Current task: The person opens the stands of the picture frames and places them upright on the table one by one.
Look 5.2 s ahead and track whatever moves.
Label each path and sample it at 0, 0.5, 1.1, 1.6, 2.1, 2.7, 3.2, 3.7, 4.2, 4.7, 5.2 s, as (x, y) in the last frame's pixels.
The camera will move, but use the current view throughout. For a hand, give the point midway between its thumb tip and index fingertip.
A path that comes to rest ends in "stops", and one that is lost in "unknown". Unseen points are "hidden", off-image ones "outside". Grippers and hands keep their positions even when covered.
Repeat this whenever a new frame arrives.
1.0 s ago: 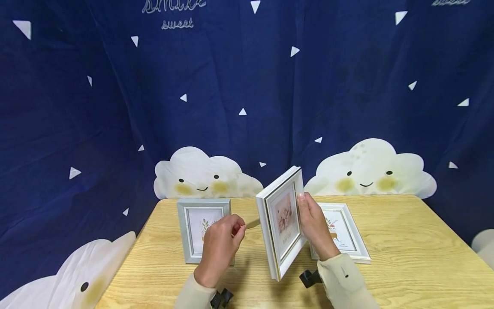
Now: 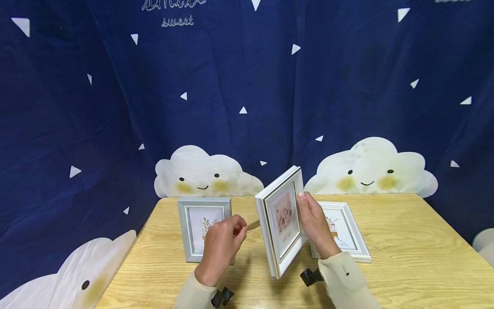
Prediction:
white picture frame with pink flower photo: (283, 220) (280, 220) (277, 225) (276, 231) (275, 233) stops
left hand: (248, 227) (251, 221) (256, 225) (256, 232) (256, 234) (253, 237) (251, 236) (245, 222) (250, 225) (255, 228) (255, 226)
right hand: (299, 196) (297, 198) (290, 202) (289, 206) (289, 208) (288, 210) (287, 210) (291, 204) stops

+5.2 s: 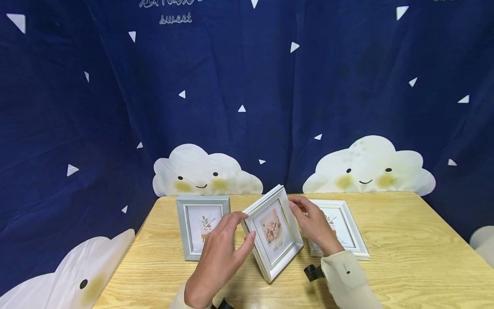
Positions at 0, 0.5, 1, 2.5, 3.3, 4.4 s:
left hand: (254, 224) (254, 222) (253, 213) (259, 209) (263, 209) (345, 209)
right hand: (291, 200) (294, 202) (298, 203) (300, 207) (302, 209) (340, 203)

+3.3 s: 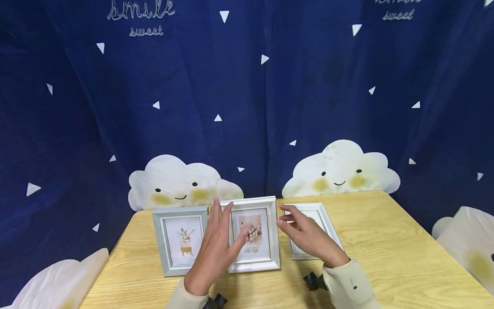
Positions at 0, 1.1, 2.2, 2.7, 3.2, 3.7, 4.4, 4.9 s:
white picture frame with potted plant drawing: (313, 229) (313, 229) (312, 229) (311, 229) (311, 229) (313, 226) (320, 224) (322, 224)
left hand: (241, 217) (318, 211) (300, 209) (298, 212) (299, 213) (301, 208) (308, 207) (308, 208)
right hand: (279, 213) (315, 205) (321, 205) (324, 206) (323, 209) (331, 202) (344, 198) (346, 198)

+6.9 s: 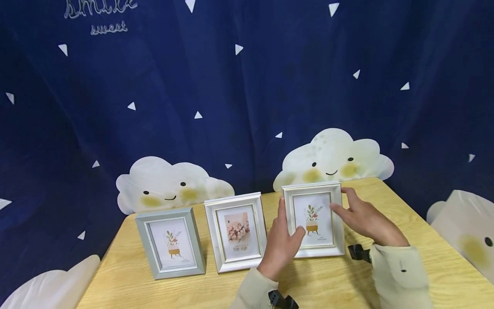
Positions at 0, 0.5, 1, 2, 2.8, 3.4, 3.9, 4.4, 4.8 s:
white picture frame with potted plant drawing: (313, 221) (315, 214) (314, 206) (313, 199) (320, 205) (325, 206) stops
left hand: (292, 211) (288, 205) (285, 198) (285, 195) (296, 202) (295, 229) (298, 245) (298, 244) (292, 236)
right hand: (335, 195) (341, 188) (348, 186) (340, 175) stops

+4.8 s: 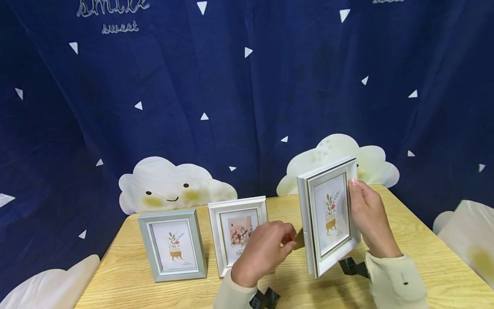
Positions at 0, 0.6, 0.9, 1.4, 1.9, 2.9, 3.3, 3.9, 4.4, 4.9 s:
white picture frame with potted plant drawing: (330, 215) (328, 218) (327, 220) (325, 227) (321, 233) (320, 239) stops
left hand: (297, 242) (287, 224) (288, 224) (294, 231) (295, 242) (302, 250) (299, 247) (289, 225) (301, 227) (308, 229)
right hand: (349, 183) (343, 184) (340, 184) (336, 187) (330, 196) (330, 204) (331, 205) (335, 197) (334, 193) (333, 193)

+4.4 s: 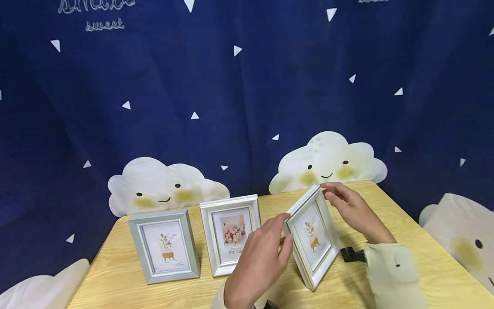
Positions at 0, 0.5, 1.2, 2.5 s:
left hand: (292, 224) (299, 226) (299, 222) (293, 209)

